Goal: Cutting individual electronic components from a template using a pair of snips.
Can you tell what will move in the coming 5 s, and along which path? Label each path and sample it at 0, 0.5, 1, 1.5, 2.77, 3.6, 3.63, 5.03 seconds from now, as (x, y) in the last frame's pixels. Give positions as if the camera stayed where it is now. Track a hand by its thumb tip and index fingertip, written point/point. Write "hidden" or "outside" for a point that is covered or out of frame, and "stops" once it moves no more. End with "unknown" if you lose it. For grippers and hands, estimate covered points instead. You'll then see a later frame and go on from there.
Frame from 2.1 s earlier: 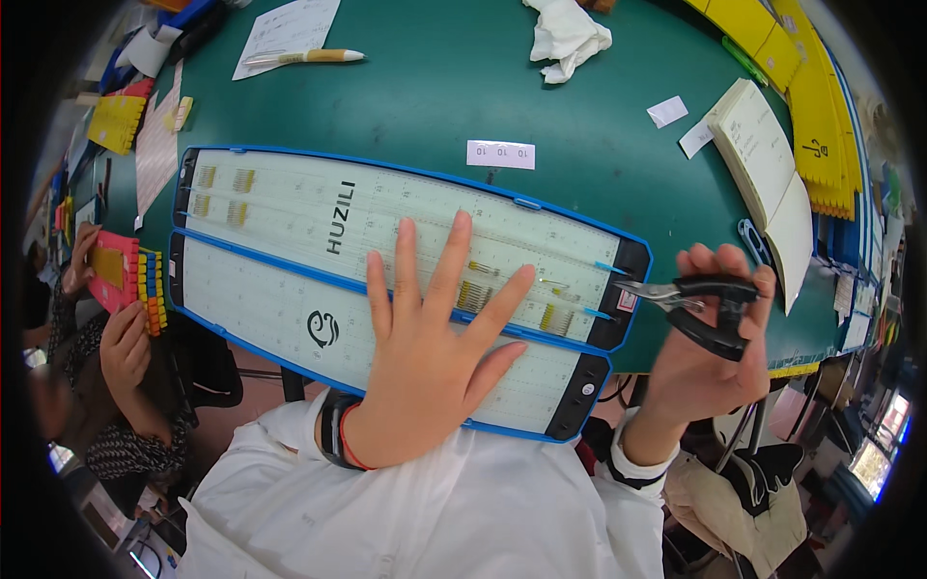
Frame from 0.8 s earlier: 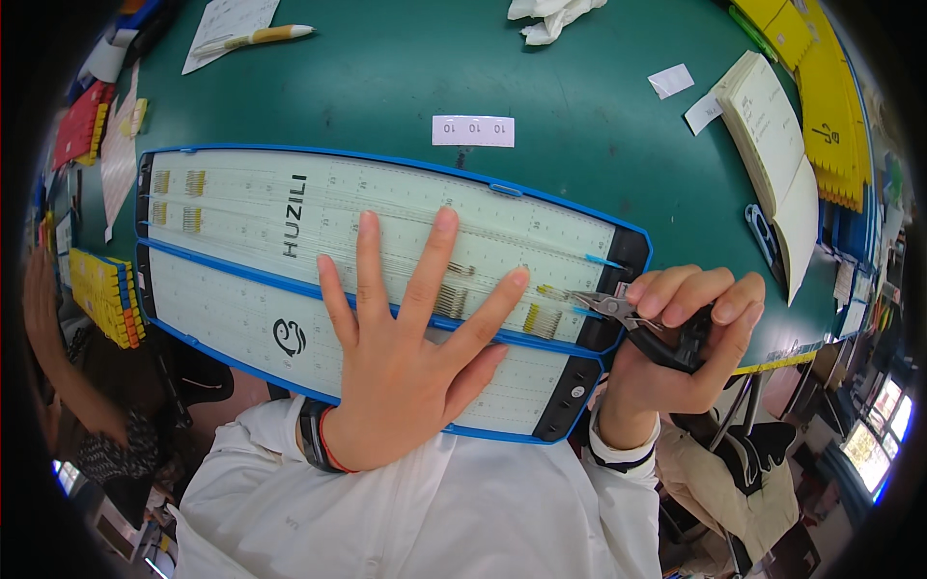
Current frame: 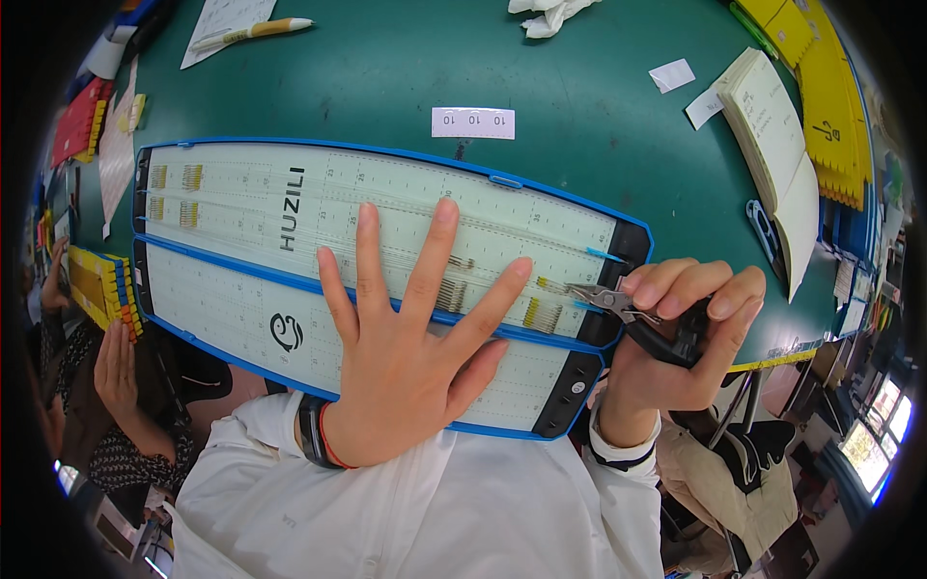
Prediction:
black-handled snips: (640, 310) (649, 317) (637, 318) (638, 319) hidden (711, 302) stops
left hand: (473, 346)/(512, 277) (472, 345)/(509, 274) (488, 368)/(517, 307) (484, 363)/(508, 303) (462, 368)/(478, 309) (425, 326)/(410, 231) (425, 325)/(410, 232) (145, 352)/(179, 371)
right hand: (768, 308)/(720, 304) (770, 320)/(732, 312) (761, 318)/(713, 304) (762, 319)/(719, 314) (744, 328)/(740, 328) (743, 367)/(750, 366) (742, 365)/(748, 365) outside/(756, 557)

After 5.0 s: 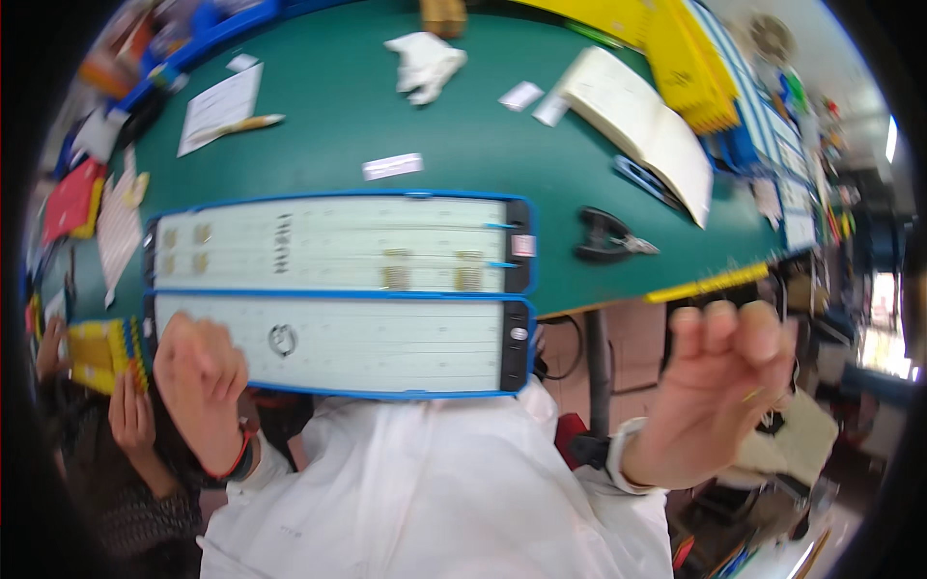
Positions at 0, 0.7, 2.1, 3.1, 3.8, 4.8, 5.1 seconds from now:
blue HUZILI hook case: (342, 294) (342, 294) (294, 286) (306, 297) (324, 289) (353, 301) (353, 301)
thin fishing line with gold hooks: (753, 395) (369, 311) (257, 204) (240, 208) (257, 221) (496, 152) (448, 162)
left hand: (175, 333)/(199, 364) (336, 340)/(351, 343) (216, 257)/(180, 247) (195, 269)/(180, 246) (195, 270)/(193, 239) (226, 246)/(214, 209) (436, 355)/(446, 271)
right hand: (758, 406)/(751, 378) (375, 353)/(323, 305) (211, 220)/(227, 218) (204, 219)/(222, 219) (221, 227)/(238, 220) (498, 151)/(480, 129) (475, 149)/(467, 121)

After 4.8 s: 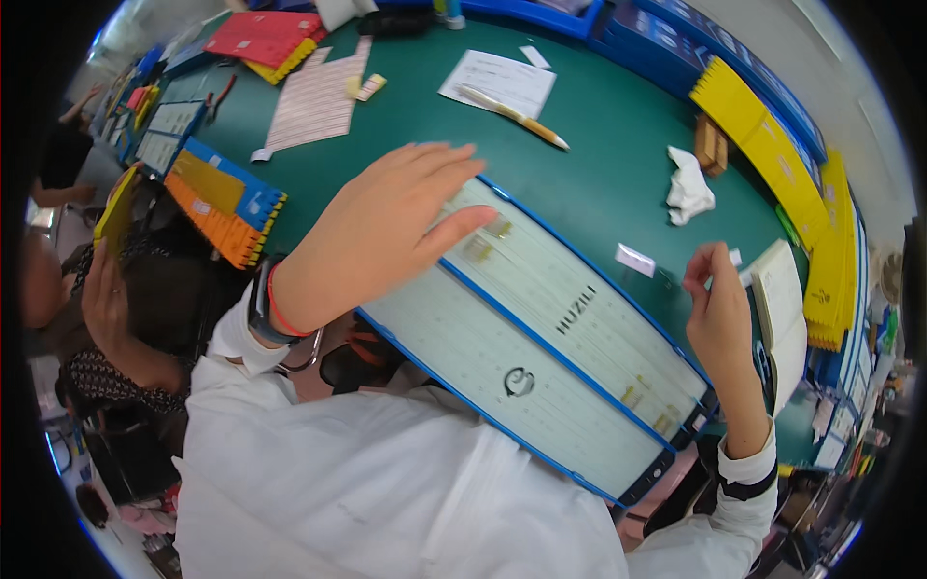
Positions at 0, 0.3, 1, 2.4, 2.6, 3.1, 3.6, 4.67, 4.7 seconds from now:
black-handled snips: hidden hidden (738, 382) (709, 376) (699, 365) (693, 368) (689, 367) (689, 376) (690, 376)
thin fishing line with gold hooks: (681, 281) (644, 265) (656, 369) (684, 287) stops
left hand: (466, 221)/(467, 176) (575, 417)/(625, 362) (593, 423)/(607, 416) (587, 386)/(589, 377) (591, 382)/(586, 377) stops
right hand: (691, 287)/(694, 267) (679, 277)/(692, 256) (673, 380)/(681, 350) (761, 376)/(754, 366) (755, 362)/(740, 361) (748, 365)/(732, 369) stops

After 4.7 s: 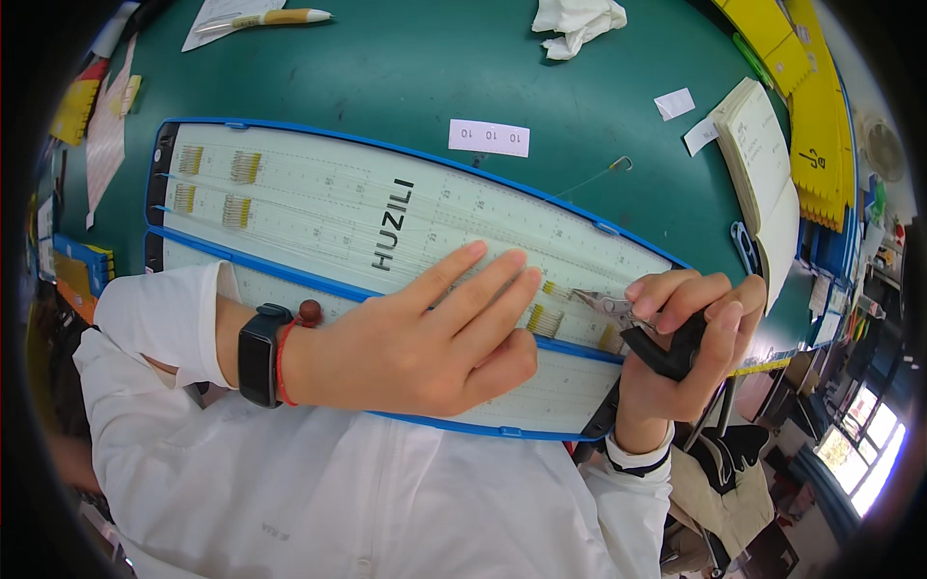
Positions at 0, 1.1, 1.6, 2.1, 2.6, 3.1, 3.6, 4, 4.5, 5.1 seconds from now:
black-handled snips: (643, 323) hidden hidden (733, 302) (723, 293) (685, 337) (670, 338) stops
thin fishing line with gold hooks: (618, 165) (613, 151) (694, 195) (624, 299) hidden hidden hidden hidden hidden hidden
left hand: (497, 340)/(485, 341) (498, 338)/(504, 322) (507, 333)/(516, 306) (530, 366)/(593, 304) (524, 356)/(591, 301) (515, 358)/(591, 305) (508, 356)/(588, 302) stops
right hand: (743, 307)/(716, 315) (648, 156)/(642, 125) (705, 213)/(700, 170) (635, 320)/(642, 276) (692, 306)/(733, 252) (758, 352)/(743, 330) (759, 347)/(734, 333) stops

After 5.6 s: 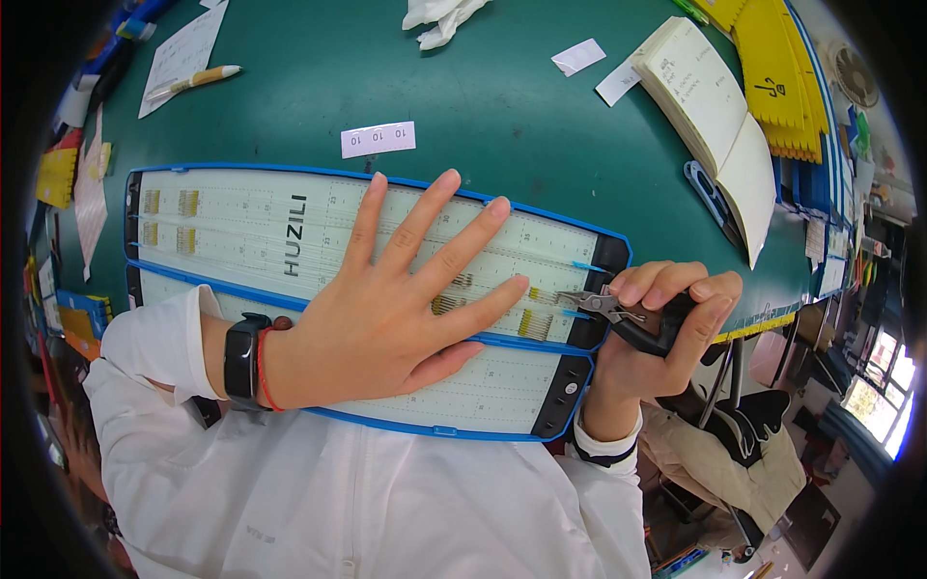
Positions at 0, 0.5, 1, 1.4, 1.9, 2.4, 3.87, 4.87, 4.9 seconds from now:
black-handled snips: (626, 311) (624, 315) (626, 317) (677, 251) stops
left hand: (451, 347)/(517, 293) (448, 350)/(514, 297) (451, 347)/(515, 292) (426, 337)/(491, 315) (440, 328)/(497, 317) (445, 326)/(497, 317) (435, 411)/(511, 404) (517, 544)/(585, 513) (523, 536)/(589, 498)
right hand: (730, 303)/(698, 293) (726, 313)/(693, 302) (726, 313)/(697, 303) (632, 267)/(683, 234) (747, 351)/(754, 346) (753, 294)/(754, 300) outside (784, 411)/(782, 401) (777, 391)/(773, 384)

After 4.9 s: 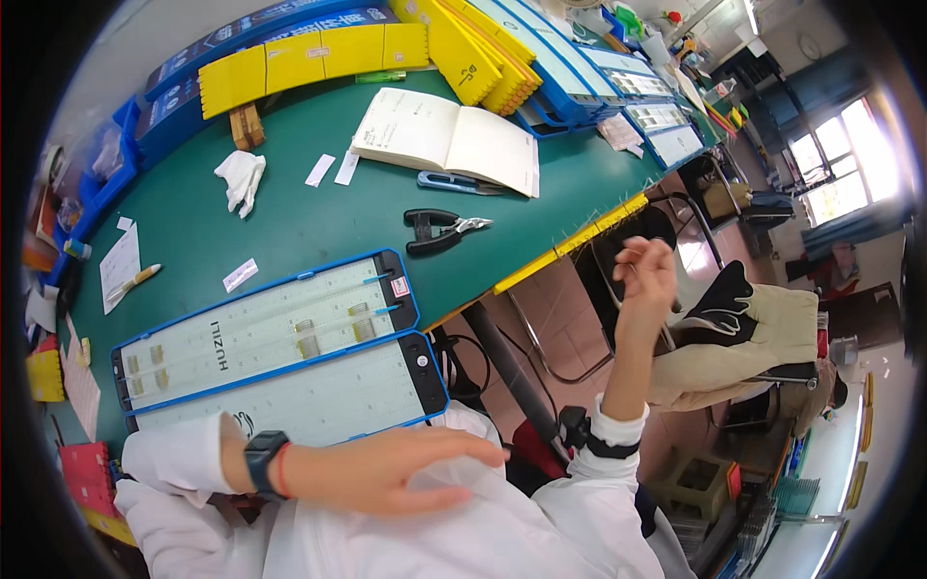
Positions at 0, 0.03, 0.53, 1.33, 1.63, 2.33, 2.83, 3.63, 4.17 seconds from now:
thin fishing line with gold hooks: hidden hidden (604, 250) (602, 233) (590, 251) (708, 342) (674, 382) (262, 244) (190, 406)
left hand: (462, 501)/(507, 445) (466, 494)/(506, 434) (489, 485)/(523, 432) (469, 478)/(506, 417) (459, 481)/(493, 425) outside unknown
right hand: (659, 249)/(651, 246) (643, 246)/(636, 245) (611, 237)/(611, 239) (610, 228)/(609, 228) (597, 252)/(599, 252) (728, 363)/(715, 354) (692, 401)/(682, 381) (344, 176)/(341, 166) (203, 415)/(168, 408)

